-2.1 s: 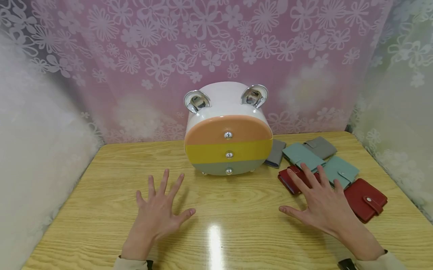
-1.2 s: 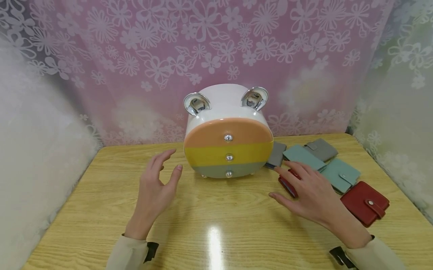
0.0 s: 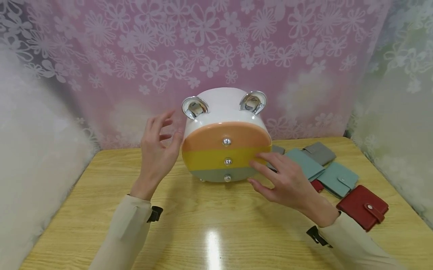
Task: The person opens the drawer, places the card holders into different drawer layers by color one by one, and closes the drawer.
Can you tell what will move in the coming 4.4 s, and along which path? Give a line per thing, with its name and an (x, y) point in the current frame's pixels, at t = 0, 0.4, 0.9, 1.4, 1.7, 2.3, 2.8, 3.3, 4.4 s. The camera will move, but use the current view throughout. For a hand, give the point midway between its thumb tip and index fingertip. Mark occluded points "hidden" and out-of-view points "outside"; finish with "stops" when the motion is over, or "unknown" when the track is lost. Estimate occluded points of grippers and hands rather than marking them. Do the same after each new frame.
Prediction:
left hand: (184, 120) (191, 113) (198, 104) (202, 102) (201, 103) (203, 104) stops
right hand: (253, 172) (247, 168) (239, 158) (231, 155) (230, 152) (228, 148) (226, 147) (226, 146) (227, 150)

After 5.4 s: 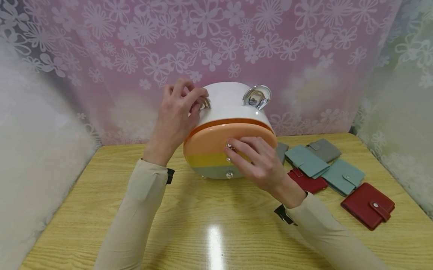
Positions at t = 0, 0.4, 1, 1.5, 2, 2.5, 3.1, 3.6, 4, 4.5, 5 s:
orange drawer with silver knob: (230, 140) (231, 141) (231, 143) (231, 145) (231, 148) (231, 149) (232, 152) (233, 154) stops
right hand: (230, 152) (230, 153) (231, 155) (231, 158) (231, 160) (232, 162) (233, 166) (233, 169) (234, 171) (247, 168) (269, 158)

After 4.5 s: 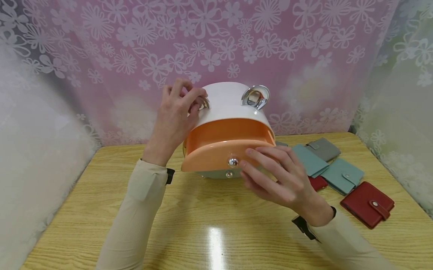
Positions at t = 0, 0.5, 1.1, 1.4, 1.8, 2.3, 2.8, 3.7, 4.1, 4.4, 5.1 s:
red card holder: (315, 183) (315, 183) (315, 183) (315, 183) (315, 183) (315, 183) (315, 183) (315, 183) (315, 183) (315, 183) (295, 179)
right hand: (246, 169) (267, 159) (285, 154) (290, 155) (294, 158) (295, 163) (299, 169) (298, 178) (296, 184) (294, 187) (293, 192)

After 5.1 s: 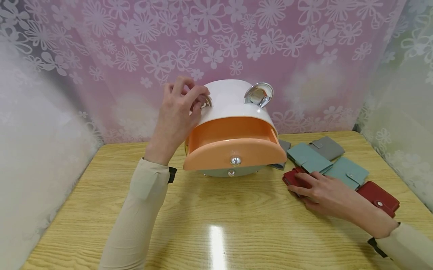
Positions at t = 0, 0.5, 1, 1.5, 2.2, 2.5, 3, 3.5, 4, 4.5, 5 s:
red card holder: (300, 179) (301, 177) (309, 178) (311, 179) (314, 182) (313, 181) (315, 169) (318, 162) (322, 156) (326, 153) (326, 151)
right hand: (296, 192) (304, 188) (314, 184) (311, 181) (322, 183) (324, 183) (332, 173) (340, 169) (347, 165) (353, 161) (355, 162)

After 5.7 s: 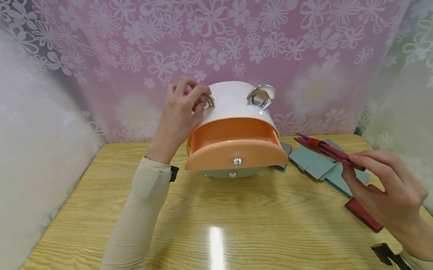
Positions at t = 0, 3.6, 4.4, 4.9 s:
red card holder: (327, 150) (279, 137) (265, 135) (262, 136)
right hand: (354, 163) (305, 146) (289, 139) (285, 140)

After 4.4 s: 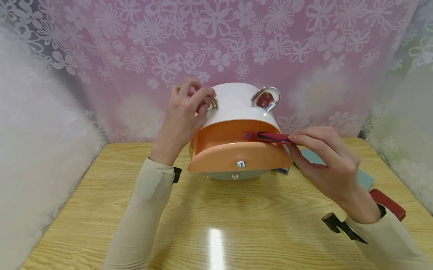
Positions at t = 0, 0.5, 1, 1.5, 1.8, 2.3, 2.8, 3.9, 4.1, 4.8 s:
red card holder: (270, 137) (267, 139) (265, 138) (259, 136) (253, 135) stops
right hand: (295, 142) (291, 143) (289, 145) (284, 145) (285, 145) (300, 147) (311, 152) (325, 161) (327, 162) (334, 169)

